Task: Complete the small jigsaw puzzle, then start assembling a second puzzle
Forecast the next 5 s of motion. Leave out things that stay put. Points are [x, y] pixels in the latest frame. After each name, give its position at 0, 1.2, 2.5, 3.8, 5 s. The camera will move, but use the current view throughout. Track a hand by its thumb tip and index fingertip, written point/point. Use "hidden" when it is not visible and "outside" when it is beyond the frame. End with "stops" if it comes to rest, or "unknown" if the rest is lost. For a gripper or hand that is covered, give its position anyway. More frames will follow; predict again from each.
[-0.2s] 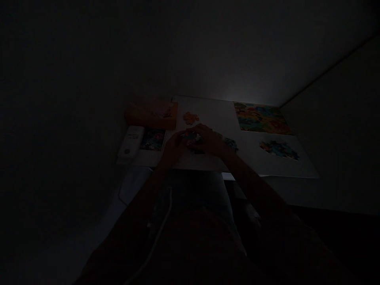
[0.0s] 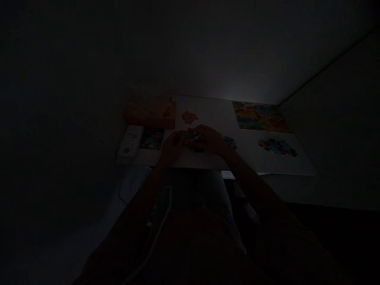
multicolored puzzle piece: [191, 137] [293, 138] hidden hidden hidden
red-orange puzzle piece: hidden [185, 134] [208, 127] hidden hidden
right hand: [188, 144]/[185, 132] [280, 135]/[289, 133] [209, 128]/[210, 129] [245, 137]/[243, 137] [238, 143]/[235, 141]

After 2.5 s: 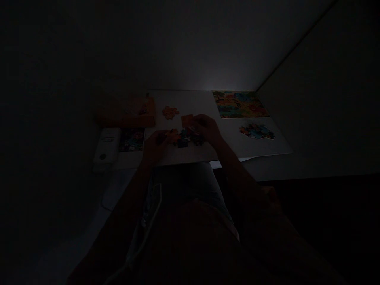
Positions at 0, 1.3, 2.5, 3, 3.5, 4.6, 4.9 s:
left hand: [172, 136]/[168, 133] [168, 130]/[165, 131] [171, 134]/[167, 129] [175, 116]/[171, 114] unknown
right hand: [189, 122]/[191, 123] [224, 126]/[224, 127] [221, 133]/[218, 132] [222, 133]/[219, 131] [222, 132]/[219, 131] [219, 123]/[216, 129] [221, 124]/[217, 131]

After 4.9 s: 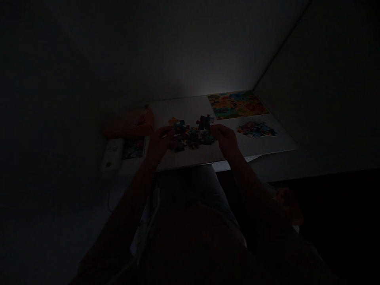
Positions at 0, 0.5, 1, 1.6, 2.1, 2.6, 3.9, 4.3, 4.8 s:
dark blue puzzle piece: [205, 122] [205, 125] [271, 125] [261, 128] hidden hidden hidden hidden hidden
left hand: [176, 128]/[173, 129] [178, 124]/[175, 120] [174, 118]/[169, 119] [234, 126]/[239, 126] [190, 142]/[188, 131] [179, 139]/[175, 128] [179, 142]/[173, 131] [177, 132]/[175, 125] [195, 144]/[190, 132]
right hand: [208, 127]/[209, 134] [209, 129]/[209, 134] [274, 128]/[272, 133] [268, 126]/[271, 131] [275, 124]/[272, 129] [194, 147]/[191, 135] [190, 128]/[191, 117] [185, 129]/[183, 126] [205, 119]/[208, 121]

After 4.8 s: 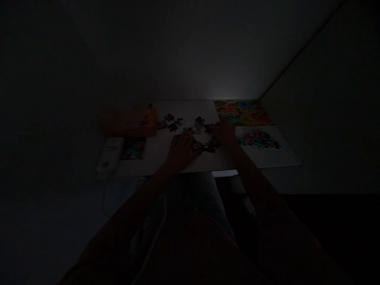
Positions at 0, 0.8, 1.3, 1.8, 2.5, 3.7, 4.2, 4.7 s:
dark red and purple puzzle piece: hidden [198, 149] [198, 149] [198, 149] [198, 149] [190, 136] stops
left hand: [199, 150]/[194, 137] [195, 149]/[196, 139] [197, 136]/[194, 125] [205, 136]/[202, 125] [184, 138]/[174, 127] [181, 132]/[176, 123] [180, 131]/[173, 120] [180, 131]/[175, 123]
right hand: [210, 124]/[213, 126] [208, 147]/[209, 131] [214, 154]/[214, 137] [213, 153]/[210, 141] [209, 155]/[209, 140] [190, 134]/[198, 119] [193, 140]/[195, 130] [190, 142]/[190, 132]

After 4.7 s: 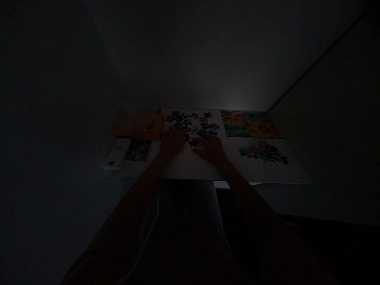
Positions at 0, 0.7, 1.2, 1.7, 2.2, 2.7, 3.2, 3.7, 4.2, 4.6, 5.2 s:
pink and purple puzzle piece: hidden hidden hidden [183, 141] [185, 151] [184, 156] [184, 155] [183, 155] [182, 155] [182, 155] [172, 146]
dark red and purple puzzle piece: [194, 142] [194, 142] [194, 142] [197, 148] [201, 156] [203, 158] [204, 160] [204, 158] [205, 158] [205, 158] [221, 147]
left hand: [184, 137]/[180, 129] [176, 119]/[176, 118] unknown
right hand: [194, 148]/[194, 139] [195, 147]/[197, 139] [196, 147]/[198, 140] [196, 150]/[199, 143] [201, 157]/[205, 149] [202, 163]/[209, 152] [203, 163]/[209, 155] [204, 162]/[209, 153] [203, 163]/[209, 152] [205, 162]/[208, 152] [219, 150]/[224, 144]

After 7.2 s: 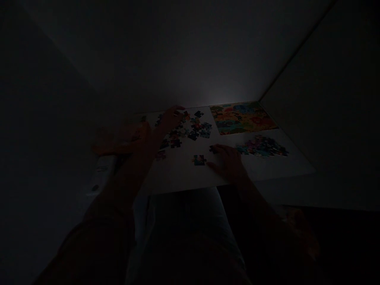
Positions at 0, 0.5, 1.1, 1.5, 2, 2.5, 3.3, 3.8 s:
teal and pink puzzle piece: [199, 160] [199, 160] [193, 169] [186, 174] [176, 178] stops
orange and green puzzle piece: [181, 116] [175, 170] [176, 174] [176, 175] [171, 175] [175, 168] stops
left hand: [182, 116]/[184, 112] [175, 169]/[175, 165] [178, 173]/[176, 164] [178, 174]/[176, 165] [177, 174]/[175, 166] [169, 167]/[166, 158] [171, 166]/[165, 151] [172, 166]/[164, 151]
right hand: [209, 161]/[212, 147] [208, 166]/[207, 155] [194, 170]/[196, 161] [190, 173]/[189, 163] [187, 181]/[180, 173] [188, 178]/[182, 172] [193, 167]/[191, 158] [210, 128]/[212, 124]

